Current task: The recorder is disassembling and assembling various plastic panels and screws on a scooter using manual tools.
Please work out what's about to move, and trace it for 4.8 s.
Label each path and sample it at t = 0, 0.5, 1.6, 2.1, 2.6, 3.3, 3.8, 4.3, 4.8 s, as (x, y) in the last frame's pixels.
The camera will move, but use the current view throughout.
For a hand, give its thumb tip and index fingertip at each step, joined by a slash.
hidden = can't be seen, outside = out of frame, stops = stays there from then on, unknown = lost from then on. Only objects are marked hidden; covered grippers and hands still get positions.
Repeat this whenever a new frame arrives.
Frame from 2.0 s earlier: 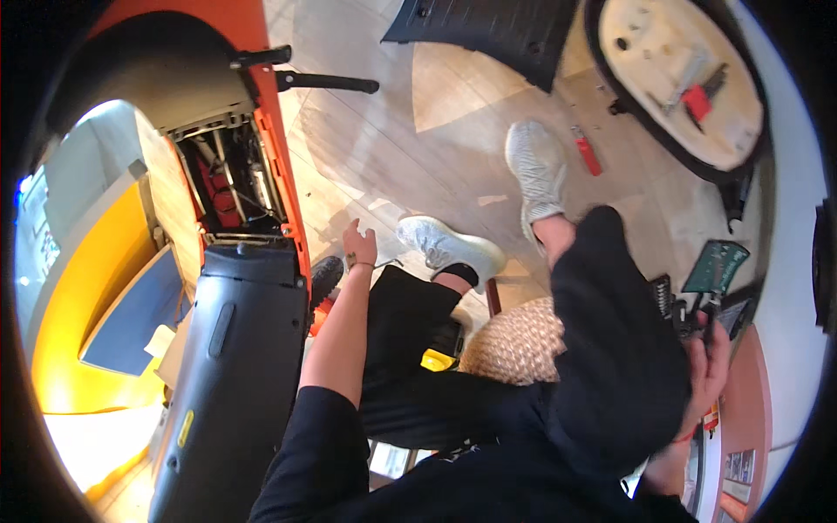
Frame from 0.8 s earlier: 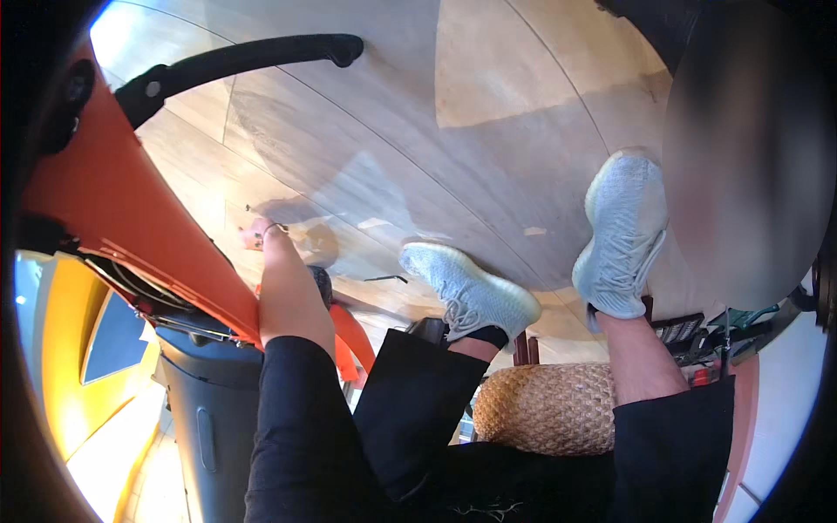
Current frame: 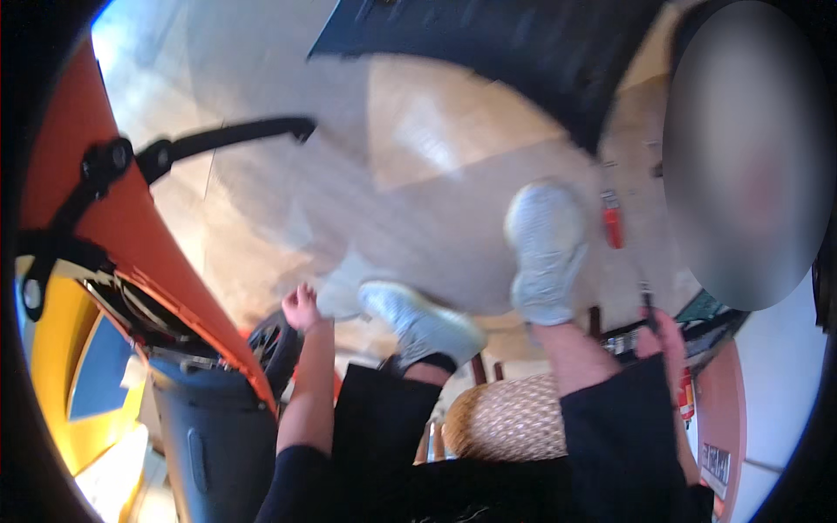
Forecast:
black-handled screwdriver: (649, 309) (611, 273) (557, 204) (569, 216) (578, 223) (581, 224) (596, 231) (613, 243) (667, 182)
black plastic footboard panel: (510, 39) (510, 39) hidden (599, 85) hidden hidden outside stops
small silver screw: hidden hidden hidden hidden hidden hidden hidden (526, 183) (496, 209)
left hand: (300, 283)/(297, 284) (350, 67)/(356, 69) (240, 386)/(229, 261) (547, 332)/(535, 350) (147, 289)/(135, 203) outside (409, 56)/(420, 47) (530, 178)/(542, 168) (486, 202)/(496, 198)
right hand: (621, 330)/(620, 310) (608, 300)/(604, 277) (545, 224)/(557, 192) (596, 224)/(586, 221) (569, 239)/(568, 252) (575, 240)/(578, 254) (591, 250)/(591, 258) (608, 246)/(615, 236) (656, 185)/(656, 183)

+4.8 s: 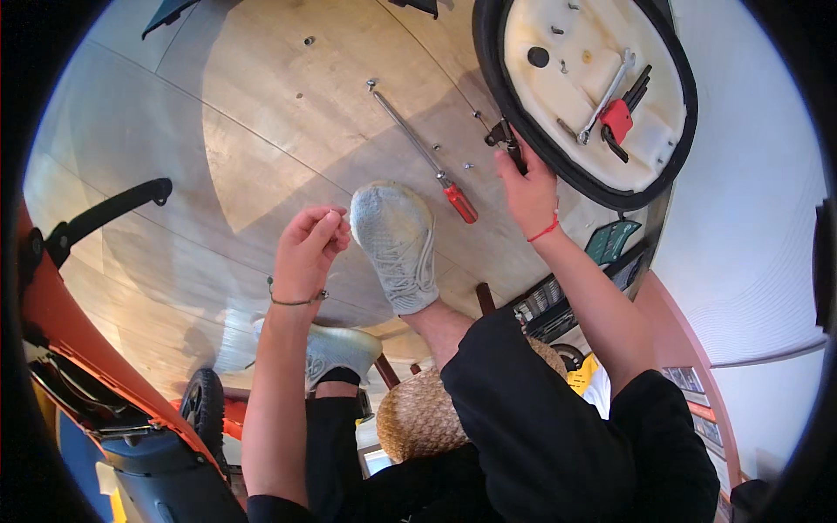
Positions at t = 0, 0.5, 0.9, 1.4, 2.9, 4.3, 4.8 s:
black-handled screwdriver: (510, 146) (463, 143) (383, 65) (358, 191) (431, 187) outside outside
small silver screw: (339, 218) (321, 247) (308, 267) (300, 248) (276, 318) outside outside
small metal spacer nut: (371, 84) (371, 84) (352, 131) (326, 216) (277, 300) outside hidden
left hand: (329, 215)/(339, 209) (304, 243)/(315, 240) (295, 264)/(305, 258) (283, 246)/(301, 232) (257, 293)/(275, 286) outside outside
right hand: (498, 153)/(500, 151) (449, 139)/(460, 115) (372, 83)/(390, 67) (330, 229)/(335, 202) (420, 200)/(430, 177) outside outside

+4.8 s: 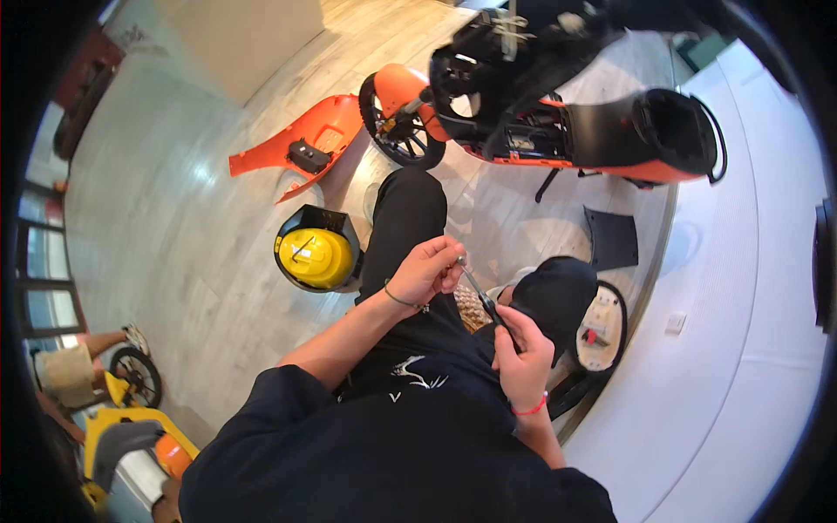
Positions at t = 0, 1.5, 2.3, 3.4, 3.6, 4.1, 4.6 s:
black-handled screwdriver: (487, 302) (498, 153) (501, 193) (455, 204) (459, 202) (470, 198) (480, 194)
small silver screw: (460, 260) (480, 128) hidden hidden hidden hidden hidden
left hand: (461, 249)/(462, 260) (475, 120)/(480, 131) (491, 173)/(493, 181) (473, 140)/(470, 150) (473, 142)/(470, 149) (473, 146)/(470, 148) (464, 142)/(460, 145)
right hand: (499, 330)/(498, 311) (510, 166)/(502, 152) (506, 201)/(507, 196) (459, 186)/(451, 181) (457, 189)/(449, 184) (450, 187)/(445, 183) (477, 197)/(476, 198)

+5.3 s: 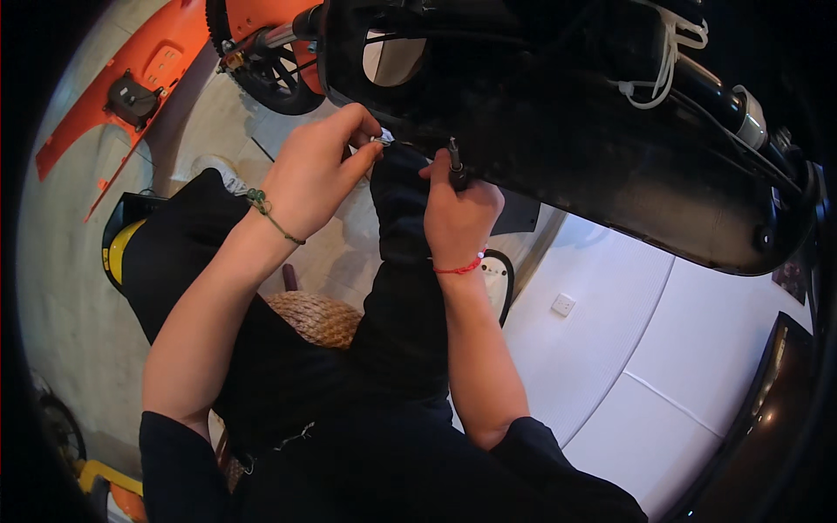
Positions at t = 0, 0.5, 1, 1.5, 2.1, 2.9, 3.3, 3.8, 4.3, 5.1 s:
black-handled screwdriver: (456, 166) (448, 164) (444, 169) (483, 171) (486, 155) (487, 169) (503, 161) (483, 138) (483, 142) (485, 148)
small silver screw: (386, 137) (390, 140) (384, 136) hidden hidden hidden hidden hidden (387, 169) (378, 148)
left hand: (373, 146)/(370, 133) (381, 151)/(378, 137) (374, 140)/(370, 145) (400, 134)/(415, 150) (423, 142)/(434, 153) (428, 143)/(437, 163) (425, 141)/(438, 162) (423, 135)/(427, 157) (378, 172)/(402, 174) (401, 129)/(401, 129)
right hand: (446, 155)/(440, 167) (443, 153)/(435, 165) (432, 152)/(434, 156) (453, 151)/(450, 157) (453, 151)/(457, 151) (444, 144)/(456, 142) (465, 148)/(461, 175) (446, 134)/(443, 166) (443, 137)/(447, 157) (440, 147)/(457, 142)

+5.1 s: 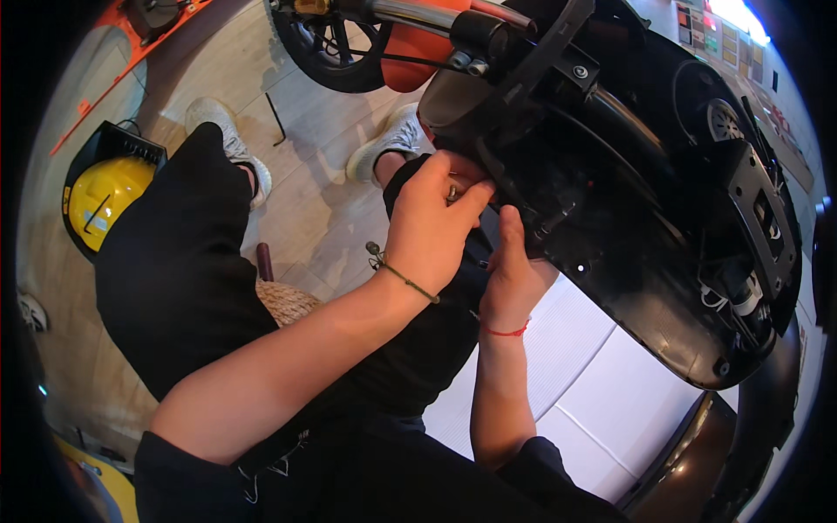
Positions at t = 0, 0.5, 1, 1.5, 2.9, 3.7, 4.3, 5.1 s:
black-handled screwdriver: (545, 229) (537, 229) (544, 257) (558, 270) (554, 266) (555, 258) (544, 250) (541, 251)
small silver screw: (452, 194) (448, 200) (452, 199) (455, 198) hidden hidden hidden (430, 196)
left hand: (488, 188)/(481, 182) (489, 194)/(479, 188) (490, 195)/(482, 186) (494, 193)/(484, 190) (486, 194)/(490, 202) (491, 192)/(499, 205) (460, 203)/(468, 220) (456, 194)/(459, 190)
right hand: (507, 212)/(517, 207) (496, 203)/(524, 196) (499, 213)/(537, 202) (531, 225)/(521, 234) (529, 226)/(511, 237) (515, 219)/(513, 217) (513, 208)/(534, 199) (506, 210)/(529, 202)

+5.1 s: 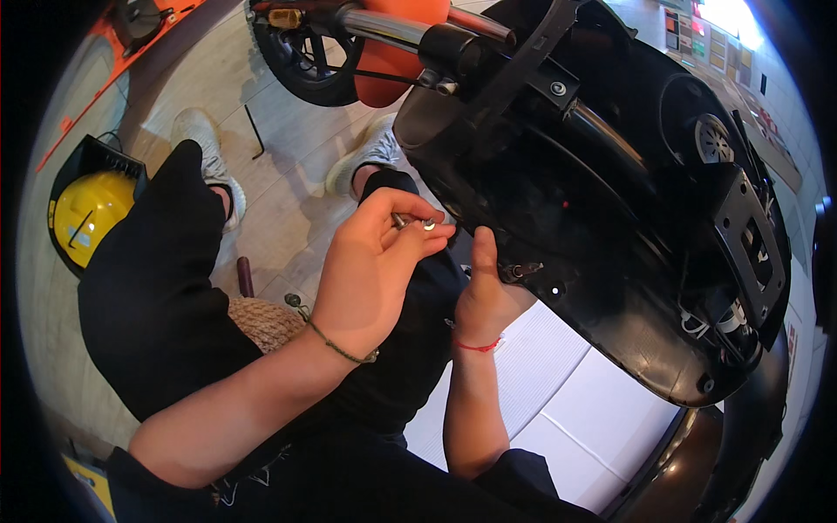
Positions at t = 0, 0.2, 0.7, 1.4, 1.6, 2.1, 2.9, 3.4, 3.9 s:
small silver screw: (400, 221) (408, 224) (415, 214) (424, 218) hidden hidden hidden hidden (424, 200)
small metal spacer nut: (428, 225) hidden hidden hidden hidden hidden hidden (473, 211) hidden
left hand: (426, 219)/(430, 213) (440, 222)/(444, 214) (460, 221)/(457, 209) (468, 224)/(461, 210) (465, 223)/(457, 216) (468, 218)/(456, 212) (455, 225)/(450, 211) (463, 221)/(457, 210) (470, 211)/(458, 186)

